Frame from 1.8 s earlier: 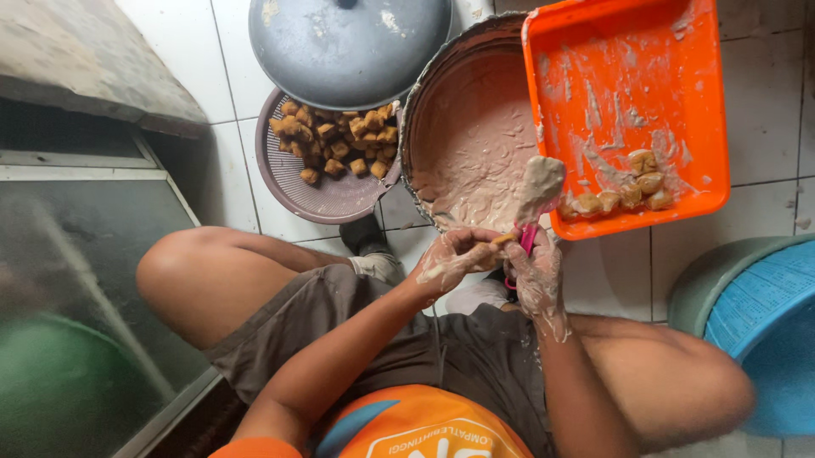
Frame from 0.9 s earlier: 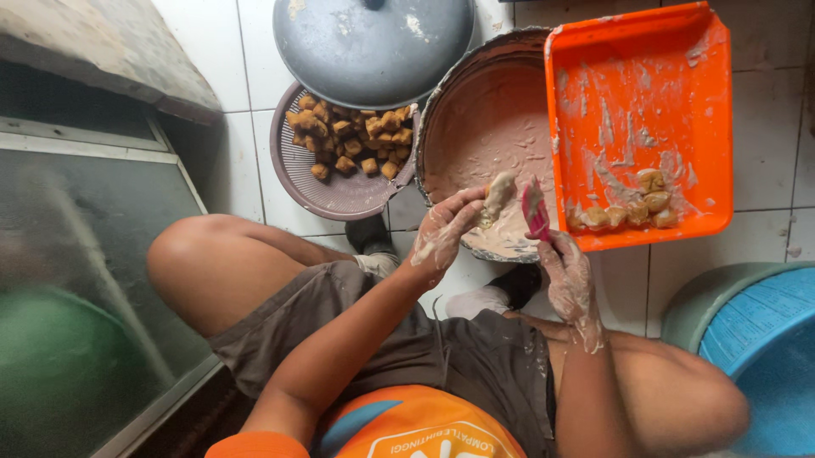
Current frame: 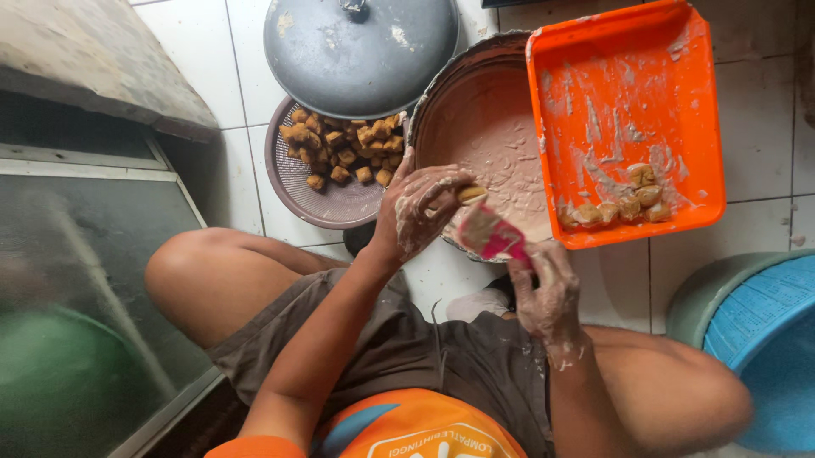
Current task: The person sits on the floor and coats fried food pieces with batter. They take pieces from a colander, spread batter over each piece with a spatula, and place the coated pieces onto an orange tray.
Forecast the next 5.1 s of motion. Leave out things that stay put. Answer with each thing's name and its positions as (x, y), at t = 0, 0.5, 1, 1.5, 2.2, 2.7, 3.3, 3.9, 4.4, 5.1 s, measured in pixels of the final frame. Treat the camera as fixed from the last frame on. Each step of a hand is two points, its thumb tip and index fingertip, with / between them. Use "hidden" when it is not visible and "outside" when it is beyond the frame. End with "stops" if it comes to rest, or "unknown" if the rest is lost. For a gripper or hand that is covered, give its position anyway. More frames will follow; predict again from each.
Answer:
pink plastic spatula: (495, 237) (614, 214) (685, 237) (476, 227) (523, 228) (527, 215) (625, 220) (659, 234) (562, 183) (447, 224)
golden fried tofu piece: (471, 195) (506, 226) (663, 216) stops
golden fried tofu piece: (316, 182) (316, 182) (316, 182) (316, 182) (373, 177) (415, 174) (540, 213) hidden hidden (439, 114)
left hand: (466, 206)/(468, 180) (512, 237)/(512, 226) (541, 225)/(544, 205) (391, 178)/(389, 168) (342, 193)/(331, 183) (414, 182)/(410, 160) (490, 243)/(491, 233) (538, 246)/(552, 225) (512, 223)/(511, 212) (449, 124)/(438, 116)
right hand: (518, 256)/(523, 248) (598, 244)/(585, 232) (661, 269)/(633, 249) (501, 241)/(499, 233) (524, 268)/(521, 262) (514, 255)/(516, 250) (591, 266)/(587, 258) (608, 281)/(607, 273) (556, 221)/(556, 221) (465, 245)/(457, 234)

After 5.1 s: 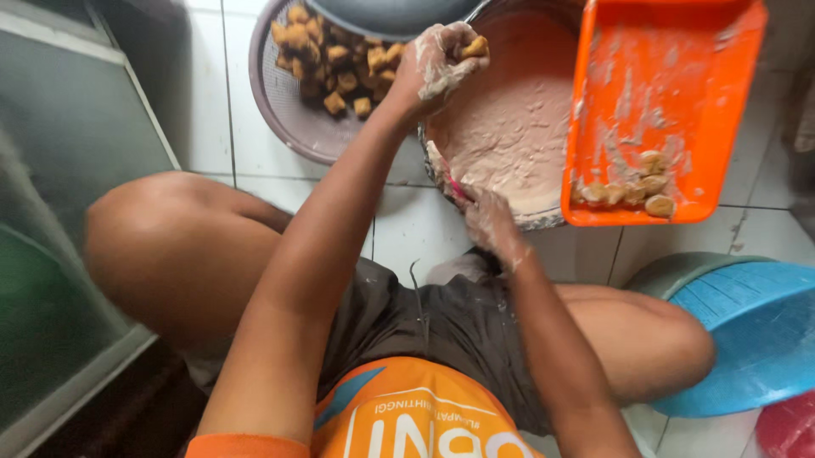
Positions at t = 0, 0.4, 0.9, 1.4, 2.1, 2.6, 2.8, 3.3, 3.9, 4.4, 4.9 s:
pink plastic spatula: (446, 177) (615, 109) (800, 117) (801, 92) (679, 142) (721, 150) (703, 153) outside (705, 141) (468, 167) (450, 152)
golden fried tofu piece: (474, 48) (557, 92) (705, 169) (683, 177) (639, 127) (668, 134) (625, 120) (568, 185) (711, 129) stops
left hand: (482, 64)/(470, 52) (574, 102)/(573, 94) (683, 209)/(706, 194) (666, 186)/(672, 169) (646, 138)/(630, 134) (644, 151)/(657, 121) (639, 146)/(648, 103) (587, 193)/(577, 175) (508, 104)/(499, 75) (429, 193)/(436, 194) (428, 193)/(425, 187)
right hand: (461, 202)/(453, 189) (589, 172)/(587, 161) (728, 193)/(711, 169) (722, 180)/(712, 168) (701, 194)/(666, 190) (734, 192)/(746, 185) (716, 201)/(739, 198) outside (707, 206)/(680, 196) (482, 183)/(485, 179) (462, 176)/(457, 168)

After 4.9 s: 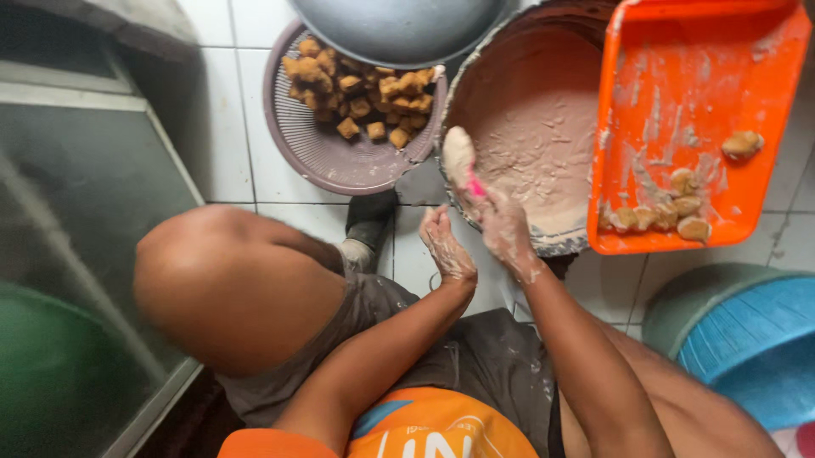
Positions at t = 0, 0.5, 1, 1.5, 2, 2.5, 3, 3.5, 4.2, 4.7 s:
pink plastic spatula: (463, 168) (623, 187) (654, 203) (762, 185) (726, 203) (677, 206) (740, 203) (737, 222) (778, 221) (608, 211)
golden fried tofu piece: hidden hidden hidden (683, 242) (642, 261) (619, 178) (691, 214) (683, 197) (587, 216) (664, 203)
left hand: (441, 210)/(439, 202) (344, 99)/(287, 86) (342, 73)/(324, 63) (705, 249)/(692, 249) (644, 269)/(655, 265) (659, 182)/(658, 182) (689, 240)/(720, 183) (684, 240)/(687, 171) (598, 231)/(603, 199) (483, 103)/(496, 87)
right hand: (476, 192)/(471, 184) (637, 245)/(623, 233) (670, 258)/(657, 261) (668, 268)/(691, 231) (683, 273)/(679, 254) (706, 267)/(659, 255) (758, 259)/(760, 236) (744, 275)/(779, 253) (792, 302)/(711, 296) (771, 304)/(712, 298)

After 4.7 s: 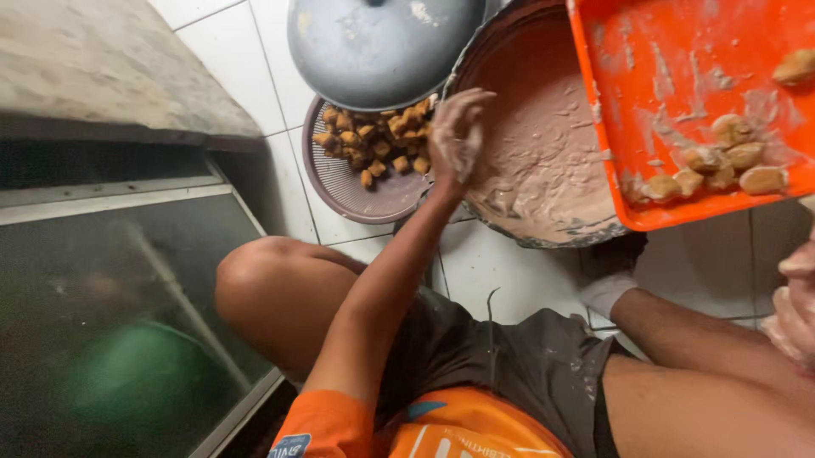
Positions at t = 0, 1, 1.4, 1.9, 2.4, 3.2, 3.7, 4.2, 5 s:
pink plastic spatula: (621, 183) (509, 210) (485, 202) (580, 98) (732, 74) (688, 102) (691, 99) (688, 120) (662, 120)
golden fried tofu piece: hidden hidden (422, 190) (413, 146) (641, 149) (621, 179) (632, 188) (597, 134) (562, 125)
left hand: (477, 115)/(484, 98) (422, 186)/(408, 184) (430, 189)/(418, 181) (419, 142)/(416, 139) (618, 166)/(671, 138) (603, 205)/(595, 184) (594, 178)/(621, 167) (568, 147)/(574, 142) (557, 154)/(553, 107)
right hand: outside/(758, 251) (535, 216)/(532, 211) (507, 229)/(500, 219) (593, 164)/(597, 143) (644, 178)/(671, 147) (608, 202)/(629, 161) (663, 203)/(645, 181) (701, 176)/(663, 194) (712, 172)/(726, 141)

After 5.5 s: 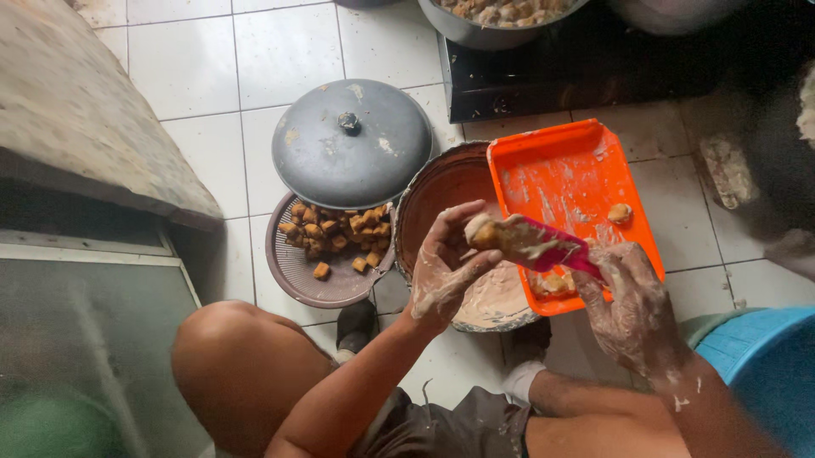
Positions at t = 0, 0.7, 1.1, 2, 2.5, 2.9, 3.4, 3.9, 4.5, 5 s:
pink plastic spatula: (545, 247) (515, 261) (571, 240) (661, 236) (461, 303) (457, 322) (455, 310) (543, 322) (580, 263) (539, 256)
golden fried tofu piece: (484, 233) (470, 241) (472, 253) (562, 268) stops
golden fried tofu piece: (321, 271) (321, 271) (321, 271) (321, 271) (321, 271) (321, 271) (321, 271) hidden hidden (532, 316)
left hand: (499, 257)/(480, 201) (477, 251)/(464, 205) (486, 274)/(463, 215) (479, 275)/(467, 243) (418, 309)/(412, 298) (421, 314)/(417, 304) (413, 305)/(409, 291) (347, 268)/(331, 247) (376, 249)/(369, 246) (502, 396)/(519, 317)
right hand: (585, 274)/(593, 255) (546, 297)/(540, 292) (601, 280)/(567, 296) (679, 286)/(636, 289) (495, 315)/(486, 299) (468, 326)/(473, 324) (485, 325)/(480, 334) (578, 362)/(568, 363) (603, 331)/(593, 332) (531, 343)/(525, 299)

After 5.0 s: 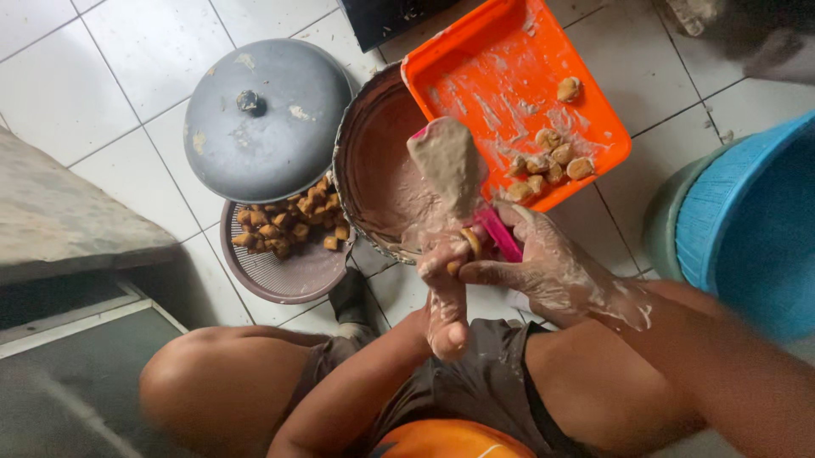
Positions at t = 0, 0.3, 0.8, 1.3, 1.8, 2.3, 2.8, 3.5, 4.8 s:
pink plastic spatula: (458, 176) (473, 164) (491, 133) (474, 169) (485, 160) (474, 199) (593, 105) (479, 181) (433, 181)
golden fried tofu piece: (469, 243) (462, 234) (479, 227) (449, 199) (427, 188) (391, 202) (498, 222) (510, 149) (510, 149)
left hand: (461, 334)/(456, 249) (470, 243)/(451, 214) (468, 216)/(472, 211) (455, 214)/(450, 186) (435, 218)/(413, 163) (410, 222)/(378, 190) (506, 231)/(502, 196) (379, 248)/(368, 242) (345, 240)/(312, 226)
right hand: (473, 272)/(462, 226) (482, 248)/(480, 221) (488, 216)/(497, 199) (514, 199)/(498, 201) (520, 186)/(530, 167) (513, 210)/(518, 196) (624, 175)/(587, 197) (519, 218)/(510, 206) (465, 204)/(459, 215)

